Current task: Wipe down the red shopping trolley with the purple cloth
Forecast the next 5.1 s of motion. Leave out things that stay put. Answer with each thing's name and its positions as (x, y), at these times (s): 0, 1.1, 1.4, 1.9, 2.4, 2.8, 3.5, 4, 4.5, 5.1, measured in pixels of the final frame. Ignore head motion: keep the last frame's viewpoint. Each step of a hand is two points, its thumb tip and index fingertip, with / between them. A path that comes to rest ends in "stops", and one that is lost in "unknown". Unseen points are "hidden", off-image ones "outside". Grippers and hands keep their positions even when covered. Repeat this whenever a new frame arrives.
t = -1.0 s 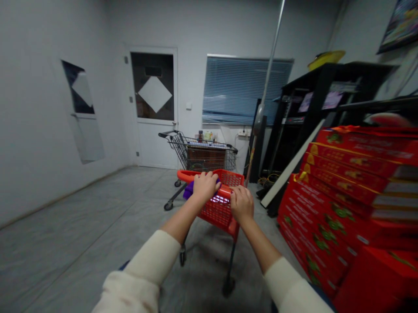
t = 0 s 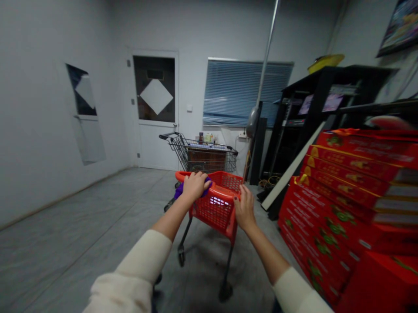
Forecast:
purple cloth: (188, 189) (181, 190) (184, 193) (178, 190) (180, 192) (179, 201) (178, 202) (177, 201) (174, 203) (175, 195)
left hand: (211, 182)/(207, 180) (201, 183)/(199, 180) (207, 188)/(204, 185) (199, 182)/(197, 179) (204, 186)/(201, 183) (207, 192)/(205, 190) (201, 197)/(203, 191) (193, 198)/(195, 189) (189, 202)/(196, 192) (185, 192)/(181, 185)
right hand: (236, 197)/(240, 184) (209, 196)/(223, 180) (209, 199)/(222, 181) (208, 205)/(215, 185) (206, 208)/(214, 184) (203, 208)/(212, 182) (208, 209)/(208, 187) (205, 212)/(206, 188) (213, 207)/(207, 196) (209, 217)/(203, 195)

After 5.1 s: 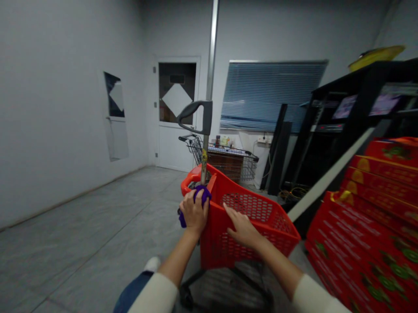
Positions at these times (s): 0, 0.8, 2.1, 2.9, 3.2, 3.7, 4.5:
red shopping trolley: (238, 223) (234, 217) (237, 219) (233, 221) (230, 221) stops
purple cloth: (194, 201) (197, 211) (194, 202) (190, 205) (202, 214) (187, 203) (186, 202)
left hand: (205, 199)/(201, 190) (218, 208)/(220, 203) (221, 204)/(216, 201) (215, 198)/(210, 198) (227, 208)/(222, 207) (211, 197)/(207, 196) (209, 196)/(205, 194)
right hand: (230, 230)/(223, 204) (223, 225)/(222, 203) (228, 222)/(230, 210) (221, 221)/(225, 209) (233, 218)/(234, 213) (232, 219)/(232, 215) (231, 218)/(231, 217)

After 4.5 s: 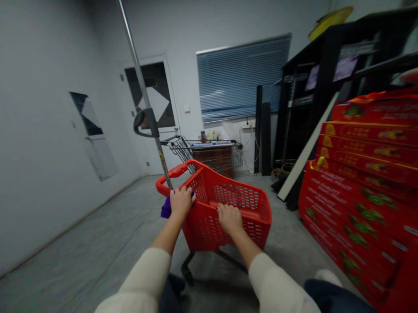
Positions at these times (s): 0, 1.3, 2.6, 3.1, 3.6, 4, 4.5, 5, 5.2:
red shopping trolley: (217, 210) (215, 206) (212, 205) (209, 206) stops
purple cloth: (172, 204) (184, 206) (197, 214) (190, 214) (183, 211) (199, 219) (195, 216) (189, 216) (205, 223)
left hand: (194, 193)/(191, 192) (205, 198)/(201, 198) (220, 205)/(216, 204) (210, 203)/(208, 203) (204, 200)/(201, 199) (222, 207)/(219, 207) (216, 205)/(213, 205) (211, 203)/(208, 203) (226, 211)/(223, 210)
right hand: (218, 208)/(219, 207) (231, 211)/(234, 215) (233, 218)/(229, 206) (228, 224)/(226, 210) (229, 224)/(225, 210) (229, 226)/(227, 211) (229, 229)/(228, 213) (232, 236)/(231, 218) (230, 236)/(230, 218)

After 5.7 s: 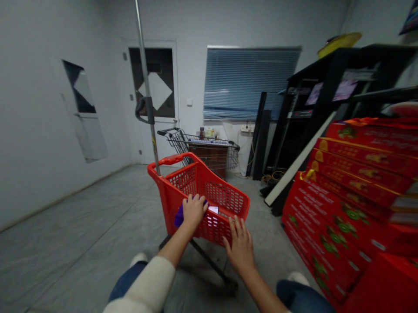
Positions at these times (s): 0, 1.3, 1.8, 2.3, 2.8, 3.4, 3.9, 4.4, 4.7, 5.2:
purple cloth: (184, 212) (187, 219) (178, 220) (174, 213) (170, 221) (173, 217) (164, 224) (161, 240) stops
left hand: (208, 202)/(204, 201) (210, 214)/(208, 209) (203, 215)/(202, 210) (198, 206)/(196, 203) (194, 211)/(194, 208) (196, 210)/(195, 206) (191, 219)/(190, 214) (187, 221)/(185, 218) (187, 222)/(185, 218) (186, 217)/(184, 216)
right hand: (227, 236)/(231, 218) (217, 236)/(220, 223) (214, 239)/(214, 223) (212, 240)/(213, 224) (204, 255)/(207, 235) (221, 224)/(217, 217) (210, 225)/(208, 215) (203, 225)/(202, 214) (206, 224)/(207, 216) (206, 227)/(204, 217)

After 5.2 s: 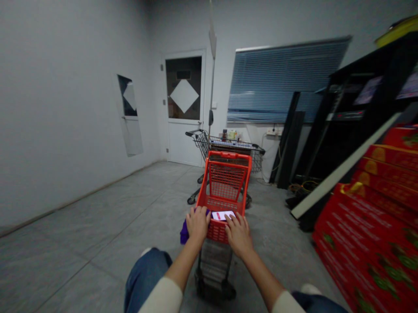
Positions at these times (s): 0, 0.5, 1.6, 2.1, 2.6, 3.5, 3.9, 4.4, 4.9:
red shopping trolley: (224, 196) (228, 195) (231, 196) (232, 196) (232, 196) (236, 197) (237, 198) (242, 201) (245, 202)
purple cloth: (188, 228) (188, 223) (198, 220) (191, 219) (188, 217) (185, 219) (186, 218) (193, 226) (185, 213)
left hand: (210, 212)/(207, 211) (209, 210)/(206, 207) (222, 211)/(218, 211) (213, 209)/(210, 208) (211, 208)/(207, 207) (209, 211)/(206, 210) (211, 210)/(208, 209) (219, 216)/(216, 216) (208, 205)/(205, 206)
right hand: (228, 225)/(225, 215) (231, 224)/(229, 214) (235, 226)/(232, 215) (235, 222)/(231, 211) (232, 223)/(228, 212) (227, 216)/(226, 206) (230, 218)/(229, 210) (229, 219)/(230, 211) (234, 208)/(234, 203)

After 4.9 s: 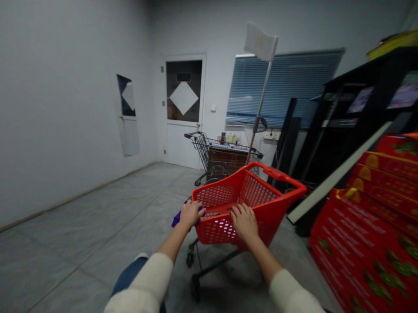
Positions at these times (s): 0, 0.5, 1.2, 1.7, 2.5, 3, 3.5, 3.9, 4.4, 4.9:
red shopping trolley: (243, 207) (243, 208) (240, 214) stops
purple cloth: (182, 217) (196, 224) (191, 218) (178, 215) (189, 214) (185, 216) (199, 218) (181, 215) (207, 218) (180, 214)
left hand: (205, 209)/(203, 210) (217, 208)/(212, 207) (212, 205)/(208, 205) (201, 202)/(197, 203) (214, 206)/(210, 206) (207, 203)/(202, 204) (225, 207)/(220, 207) (204, 201)/(200, 203) (231, 206)/(226, 206) (203, 201)/(198, 203)
right hand: (231, 213)/(231, 208) (228, 212)/(227, 209) (225, 212)/(223, 211) (221, 213)/(218, 211) (225, 215)/(222, 213) (239, 215)/(237, 212) stops

